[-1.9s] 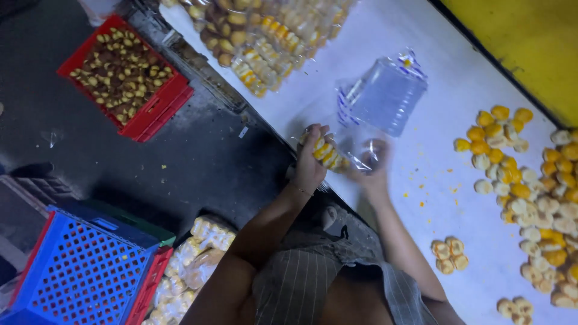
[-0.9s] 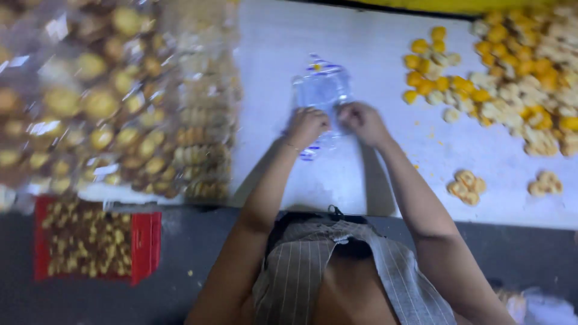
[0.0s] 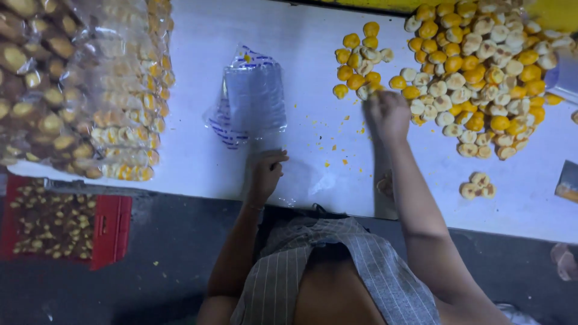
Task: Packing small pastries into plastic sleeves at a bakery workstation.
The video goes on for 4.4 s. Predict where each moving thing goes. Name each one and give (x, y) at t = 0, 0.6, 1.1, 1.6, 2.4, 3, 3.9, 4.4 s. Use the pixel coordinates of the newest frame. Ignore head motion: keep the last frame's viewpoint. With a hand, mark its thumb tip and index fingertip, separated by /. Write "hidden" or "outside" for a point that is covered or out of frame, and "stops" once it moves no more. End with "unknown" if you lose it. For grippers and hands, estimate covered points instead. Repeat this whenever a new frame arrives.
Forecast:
clear plastic sleeve: (305, 181) (306, 189) (292, 193) (273, 181) (292, 183) (325, 182) (332, 167) (291, 155)
handful of yellow and white pastries: (377, 94) (376, 77) (349, 76) (351, 75) (354, 66) (366, 90) (332, 159) (284, 167)
small yellow pastry: (340, 91) (340, 91) (340, 91) (340, 91) (340, 91) (340, 91) (340, 91) (347, 104)
left hand: (279, 164)/(289, 157) (276, 187)/(287, 178) (265, 179)/(279, 172) (248, 161)/(264, 154) (269, 165)/(286, 162) (301, 168)/(307, 157) (331, 149)/(337, 135) (269, 142)/(278, 143)
right hand: (371, 101)/(375, 96) (372, 80)/(380, 70) (352, 85)/(350, 75) (346, 81)/(368, 66) (342, 76)/(360, 60) (359, 99)/(373, 76) (333, 164)/(326, 147) (340, 113)/(349, 106)

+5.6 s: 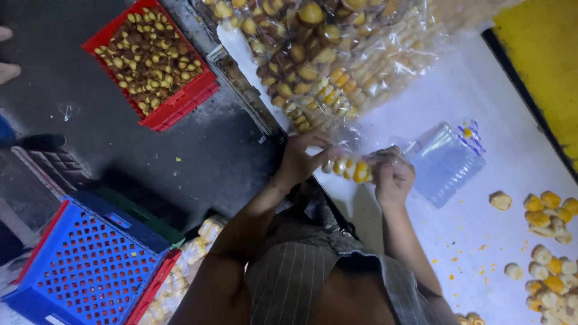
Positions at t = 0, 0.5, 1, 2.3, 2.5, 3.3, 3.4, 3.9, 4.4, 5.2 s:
clear plastic sleeve: (348, 162) (316, 104) stops
clear plastic sleeve: hidden hidden (436, 160) (434, 296) (436, 305) (411, 241) (411, 242) (423, 242) (424, 238) (430, 266)
handful of yellow and white pastries: (345, 168) (316, 106) (316, 100) stops
handful of yellow and white pastries: hidden hidden hidden hidden hidden (537, 245) (530, 247) (529, 254) (513, 196) (461, 250)
left hand: (343, 149)/(334, 139) (317, 130)/(321, 121) (436, 194)/(431, 186) (462, 299)/(459, 285) (454, 299)/(450, 282) (400, 219)/(408, 216) (395, 214)/(406, 214) (406, 206)/(420, 211) (418, 207)/(427, 206) (453, 251)/(458, 246)
right hand: (374, 157)/(372, 157) (327, 96)/(331, 98) (478, 184)/(480, 177) (458, 319)/(450, 324) (482, 315)/(469, 300) (527, 247)/(543, 243) (527, 249)/(537, 240) (517, 253)/(536, 254) (504, 201)/(533, 203) (450, 263)/(476, 250)

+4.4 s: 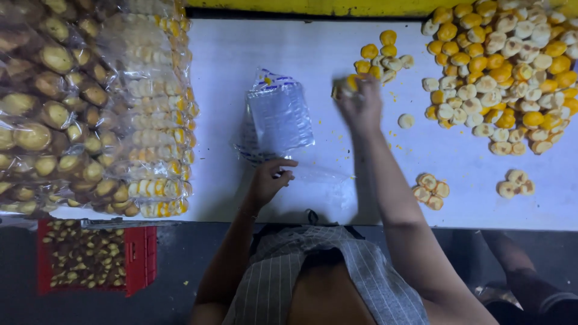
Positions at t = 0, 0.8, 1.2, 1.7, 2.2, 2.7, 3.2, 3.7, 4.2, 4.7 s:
clear plastic sleeve: (323, 183) (369, 183) (383, 173) (354, 169) (327, 192) (217, 212) (159, 207) stops
clear plastic sleeve: hidden hidden hidden hidden hidden hidden hidden (285, 116) (346, 174) (369, 210)
handful of yellow and white pastries: (348, 86) (369, 152) (380, 165) (348, 181) (327, 196) (217, 218) (158, 208) stops
left hand: (291, 172)/(297, 164) (364, 160)/(367, 150) (382, 167)/(385, 160) (336, 156)/(342, 162) (316, 164)/(320, 169) (183, 214)/(191, 210) (140, 215)/(135, 217) (312, 144)/(302, 133) (340, 177)/(344, 164) (345, 193)/(355, 186)
right hand: (346, 96)/(358, 79) (371, 169)/(373, 143) (389, 186)/(383, 174) (430, 89)/(429, 80) (329, 174)/(325, 175) (235, 195)/(231, 168) (174, 200)/(167, 194) (318, 122)/(314, 117) (343, 133)/(339, 133) (434, 132)/(442, 120)

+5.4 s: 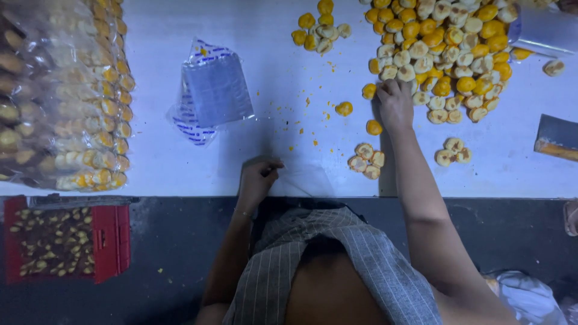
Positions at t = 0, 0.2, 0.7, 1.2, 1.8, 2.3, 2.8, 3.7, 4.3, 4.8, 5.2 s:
clear plastic sleeve: (303, 181) (299, 175) (286, 178) (299, 172) (329, 168) (329, 164) (305, 145) (169, 67) outside hidden hidden
clear plastic sleeve: hidden hidden hidden hidden hidden hidden hidden hidden hidden (251, 148) (265, 158)
handful of yellow and white pastries: (388, 87) (382, 87) (357, 102) (425, 92) (332, 139) (330, 157) (295, 155) (166, 67) outside hidden hidden
handful of yellow and white pastries: hidden hidden hidden hidden hidden hidden hidden hidden hidden (326, 68) (323, 111)
left hand: (277, 172)/(284, 166) (274, 169)/(275, 164) (256, 161)/(273, 156) (273, 157)/(289, 152) (324, 146)/(329, 140) (335, 154)/(336, 136) (286, 125)/(293, 128) (172, 148)/(164, 140) (169, 158)/(173, 154) (257, 169)/(253, 164) (264, 155)/(262, 149)
right hand: (379, 95)/(378, 87) (379, 92)/(385, 82) (348, 112)/(365, 99) (408, 102)/(434, 94) (335, 156)/(335, 122) (330, 174)/(321, 149) (382, 98)/(392, 93) (181, 51)/(186, 59) outside (320, 78)/(326, 60) (269, 156)/(266, 148)

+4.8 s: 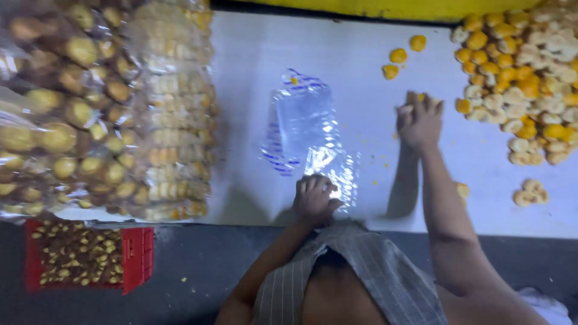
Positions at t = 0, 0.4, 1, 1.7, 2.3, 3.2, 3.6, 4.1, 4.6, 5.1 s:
clear plastic sleeve: (332, 176) (353, 189) (382, 215) (372, 206) (364, 208) (393, 184) (394, 189) (396, 182) (334, 165) outside
handful of yellow and white pastries: (415, 101) (421, 148) (416, 165) (454, 141) (429, 129) (402, 182) (389, 200) (395, 194) (329, 169) outside
left hand: (340, 198)/(333, 192) (351, 186)/(348, 180) (356, 200)/(362, 199) (341, 203)/(354, 200) (339, 189)/(351, 185) (413, 178)/(402, 169) (375, 175)/(385, 182) (390, 164)/(390, 164) (308, 149)/(310, 144) (322, 142)/(318, 146)
right hand: (405, 110)/(412, 92) (357, 187)/(356, 180) (408, 171)/(407, 163) (445, 145)/(461, 137) (416, 135)/(434, 119) (395, 207)/(385, 188) (422, 173)/(421, 163) (400, 179)/(407, 169) (355, 157)/(358, 149) outside

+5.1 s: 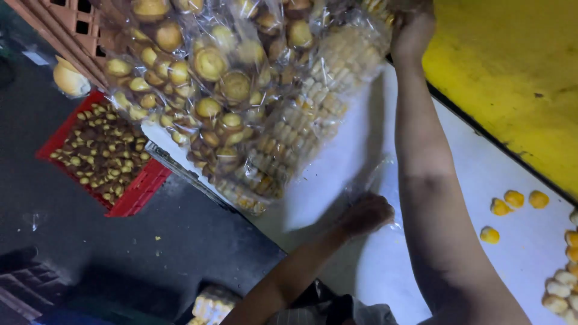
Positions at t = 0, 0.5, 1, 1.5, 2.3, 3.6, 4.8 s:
clear plastic sleeve: hidden (379, 183) (446, 305) (408, 318) (422, 324) outside (409, 318)
handful of yellow and white pastries: hidden hidden hidden hidden (568, 323) outside (403, 300)
left hand: (392, 220)/(386, 220) (385, 211)/(382, 210) (437, 289)/(438, 295) (398, 299)/(407, 300) (411, 299)/(416, 303) (417, 311)/(431, 318) outside/(456, 310)
right hand: (400, 13)/(404, 6) (370, 111)/(389, 82) (472, 274)/(469, 271) outside outside/(561, 320) outside (402, 303)/(402, 289)

